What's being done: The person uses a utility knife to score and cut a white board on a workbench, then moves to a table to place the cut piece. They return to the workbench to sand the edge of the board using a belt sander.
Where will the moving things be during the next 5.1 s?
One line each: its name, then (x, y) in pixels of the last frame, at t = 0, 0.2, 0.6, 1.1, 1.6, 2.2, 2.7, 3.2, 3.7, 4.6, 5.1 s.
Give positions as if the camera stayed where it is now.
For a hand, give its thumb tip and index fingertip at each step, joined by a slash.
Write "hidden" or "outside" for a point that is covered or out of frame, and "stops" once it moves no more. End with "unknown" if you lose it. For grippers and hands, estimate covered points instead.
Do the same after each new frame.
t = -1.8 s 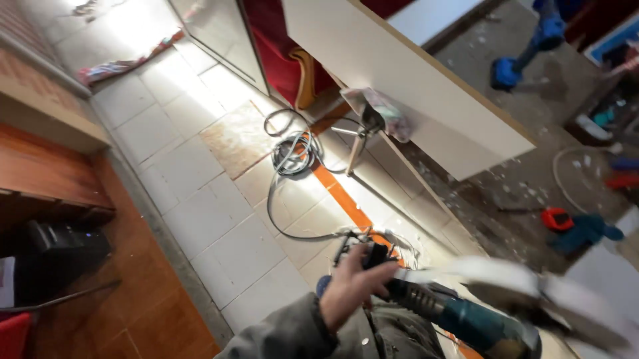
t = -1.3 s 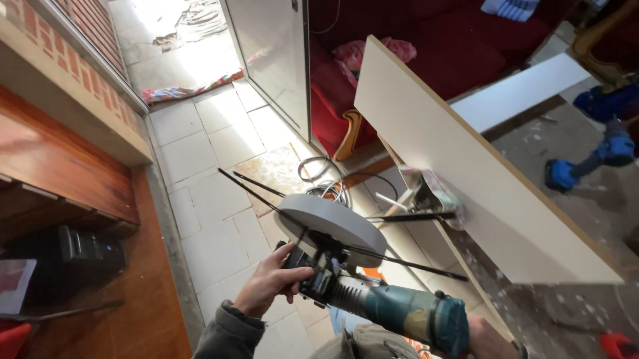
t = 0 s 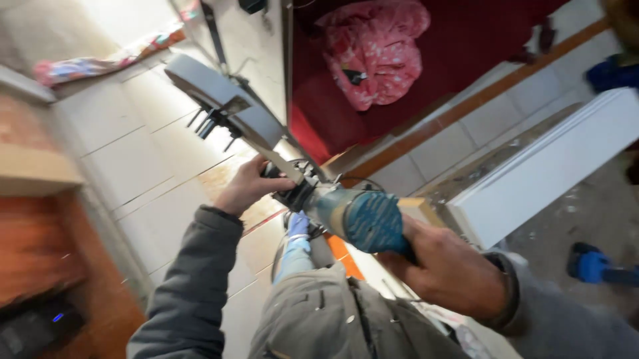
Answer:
handheld edge bander with teal heat gun and tape roll: (319, 199) (320, 191) (327, 197) (332, 194) (333, 194) (337, 192) (333, 187) (338, 190) (344, 189) (360, 184) (361, 177)
left hand: (292, 183)/(289, 160) (290, 178)/(289, 158) (304, 187)/(306, 171) (314, 192)/(316, 180) (326, 203)/(331, 196) (337, 206)/(336, 210) (338, 205)/(335, 210) (337, 207)/(337, 207) (338, 202)/(343, 200) (348, 197)/(356, 195) (350, 195)/(357, 193)
right hand: (381, 254)/(376, 228) (382, 248)/(365, 214) (377, 244)/(366, 209) (377, 233)/(369, 199) (374, 230)/(364, 196) (378, 226)/(363, 201) (367, 226)/(362, 209) (400, 201)/(374, 207) (405, 206)/(386, 207) (380, 249)/(377, 185) (384, 236)/(378, 183)

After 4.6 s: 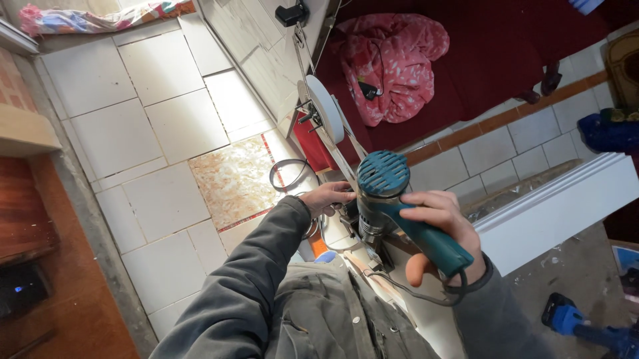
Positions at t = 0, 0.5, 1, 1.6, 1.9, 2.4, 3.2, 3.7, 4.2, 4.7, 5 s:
handheld edge bander with teal heat gun and tape roll: (375, 189) (379, 183) (375, 183) (402, 211) (402, 174) (408, 170) (425, 160) (452, 168) (445, 160) (455, 167) (463, 173)
left hand: (355, 194)/(360, 190) (357, 193)/(361, 189) (354, 189)/(362, 184) (326, 175)/(331, 168) (366, 206)/(377, 209) (373, 209)/(377, 210) (364, 193)/(374, 201) (386, 197)/(389, 210) (378, 187)/(386, 201) (380, 187)/(387, 201) (386, 189)/(394, 204)
right hand: (403, 280)/(409, 209) (416, 275)/(413, 210) (431, 262)/(443, 193) (450, 252)/(472, 245) (455, 251)/(476, 243) (462, 243)/(486, 241) (510, 247)/(536, 254) (538, 254)/(552, 265) (555, 259)/(577, 268) (591, 333)/(606, 344) (613, 350)/outside

